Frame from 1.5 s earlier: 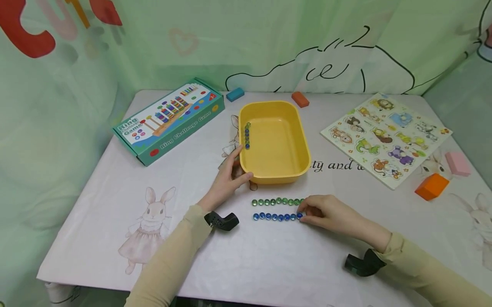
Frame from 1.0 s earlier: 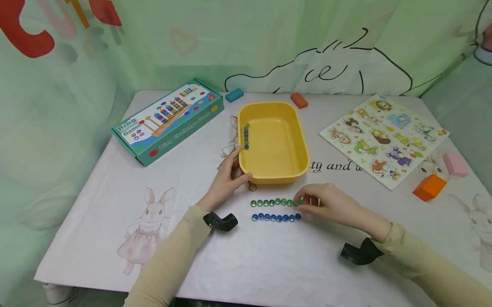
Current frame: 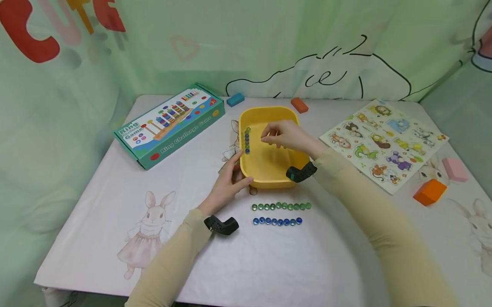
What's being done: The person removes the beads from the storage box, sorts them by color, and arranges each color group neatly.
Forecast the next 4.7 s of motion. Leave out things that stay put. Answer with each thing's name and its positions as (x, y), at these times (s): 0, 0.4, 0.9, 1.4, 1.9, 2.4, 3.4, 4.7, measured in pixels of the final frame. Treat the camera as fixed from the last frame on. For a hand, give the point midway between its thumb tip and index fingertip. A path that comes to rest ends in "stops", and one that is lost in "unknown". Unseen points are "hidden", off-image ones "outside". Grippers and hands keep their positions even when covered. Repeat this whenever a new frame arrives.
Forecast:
blue glass bead: (248, 151) (248, 151) (248, 153) (248, 157) (261, 156) (288, 170) (306, 220) (305, 221)
right hand: (274, 141) (266, 147) (260, 154) (259, 155) (274, 158) (300, 172) (317, 221) (312, 203)

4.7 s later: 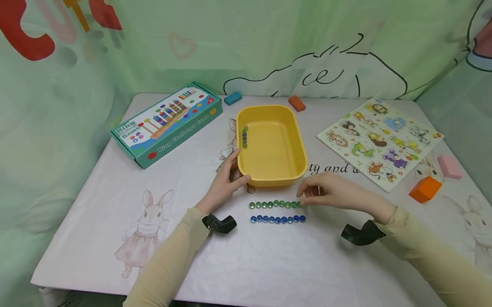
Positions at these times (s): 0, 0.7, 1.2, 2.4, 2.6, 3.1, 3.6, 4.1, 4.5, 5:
green glass bead: (244, 145) (244, 145) (244, 145) (256, 154) (262, 154) (280, 155) (310, 177) (313, 200) stops
right hand: (310, 201) (283, 161) (262, 146) (268, 154) (274, 152) (291, 155) (322, 177) (324, 200) (322, 202) (326, 195)

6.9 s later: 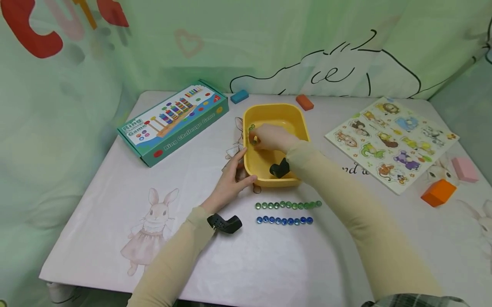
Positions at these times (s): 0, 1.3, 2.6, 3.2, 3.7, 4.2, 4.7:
blue glass bead: hidden (290, 164) (317, 220) stops
right hand: (263, 145) (301, 166) (326, 221) (322, 218) (304, 177) (280, 145) (266, 138)

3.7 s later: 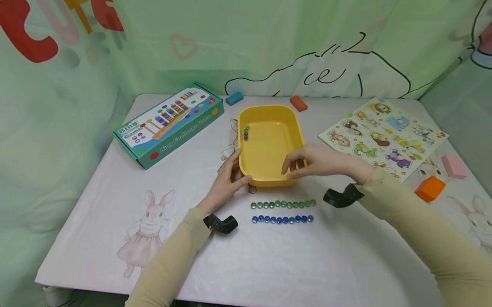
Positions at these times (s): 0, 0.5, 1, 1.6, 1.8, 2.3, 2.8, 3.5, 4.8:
blue glass bead: (246, 138) (246, 138) (246, 138) (247, 142) (248, 145) (258, 149) (278, 156) (311, 186) (316, 217)
right hand: (297, 176) (274, 145) (260, 139) (259, 144) (260, 147) (270, 149) (289, 157) (322, 188) (325, 213)

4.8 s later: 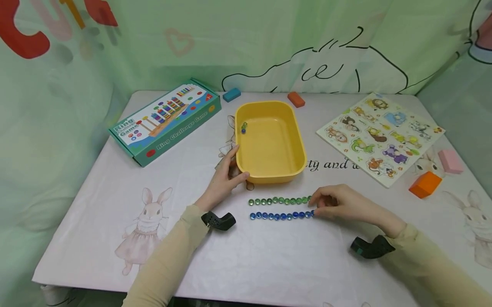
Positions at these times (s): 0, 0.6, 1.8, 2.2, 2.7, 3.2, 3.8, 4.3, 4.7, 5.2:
blue glass bead: (243, 131) (243, 131) (243, 131) (243, 131) (246, 140) (248, 149) (263, 148) (285, 159) (315, 180) (324, 207)
right hand: (322, 210) (301, 181) (258, 137) (255, 133) (254, 143) (259, 150) (275, 148) (296, 161) (325, 182) (333, 209)

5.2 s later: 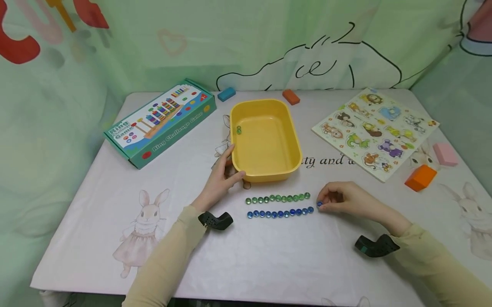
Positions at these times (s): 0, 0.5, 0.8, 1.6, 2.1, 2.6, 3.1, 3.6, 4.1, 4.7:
green glass bead: (238, 132) (238, 132) (238, 132) (238, 132) (238, 132) (238, 132) (238, 132) (238, 142) (250, 148) (290, 150)
right hand: (329, 205) (326, 208) (326, 209) (302, 166) (269, 142) (258, 136) (251, 134) (251, 144) (264, 149) (303, 150)

